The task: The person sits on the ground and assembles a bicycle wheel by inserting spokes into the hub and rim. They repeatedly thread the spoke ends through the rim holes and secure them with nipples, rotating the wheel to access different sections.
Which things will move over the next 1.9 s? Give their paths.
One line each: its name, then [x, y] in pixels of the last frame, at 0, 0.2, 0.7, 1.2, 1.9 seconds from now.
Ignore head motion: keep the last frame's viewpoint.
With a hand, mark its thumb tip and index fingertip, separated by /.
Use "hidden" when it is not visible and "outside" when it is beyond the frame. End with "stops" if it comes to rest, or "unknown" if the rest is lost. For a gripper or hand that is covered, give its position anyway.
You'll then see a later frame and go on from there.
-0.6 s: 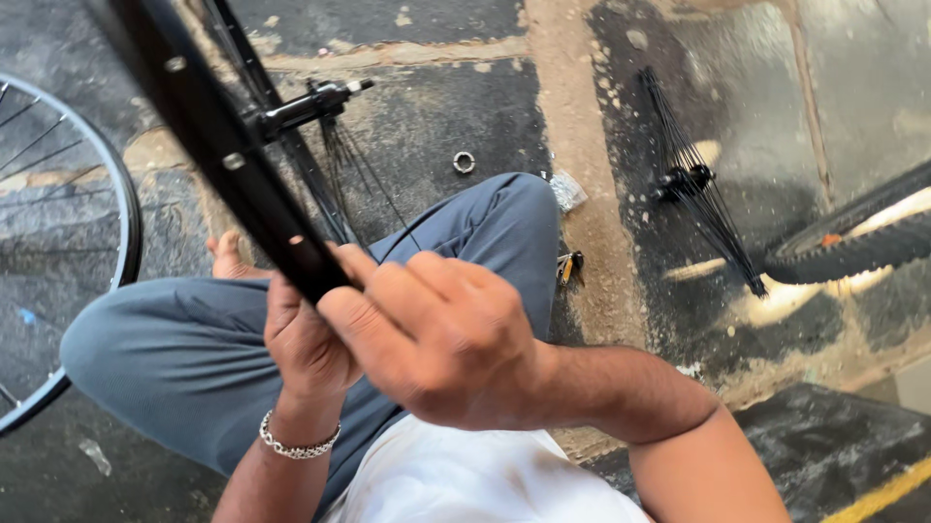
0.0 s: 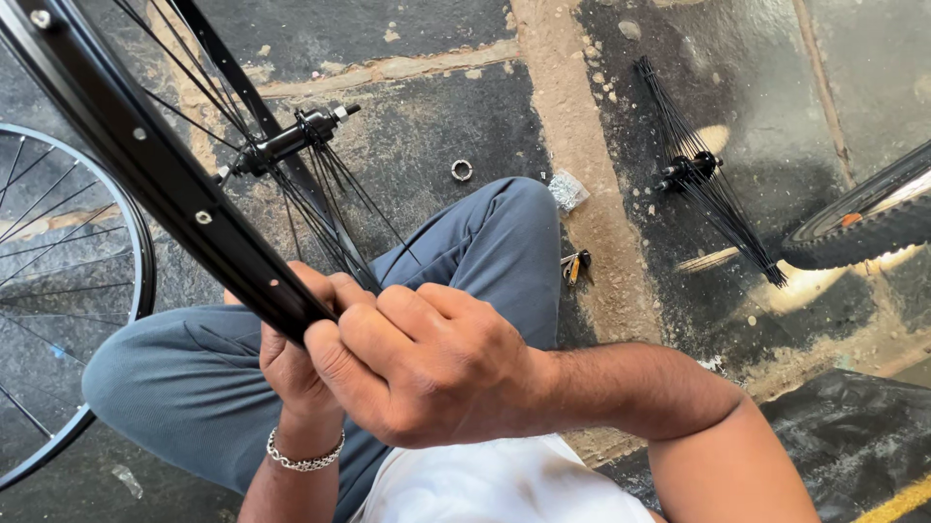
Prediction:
black bicycle wheel, partly spoked: [201, 203] [204, 203] [254, 168] [263, 148] [263, 146]
left hand: [308, 313]/[326, 322] [291, 302]/[321, 320] [330, 278]/[358, 267] [334, 259]/[376, 245] [319, 261]/[354, 249]
right hand: [343, 348]/[319, 310] [333, 355]/[328, 323] [362, 340]/[322, 307] [360, 334]/[335, 296] [367, 324]/[341, 292]

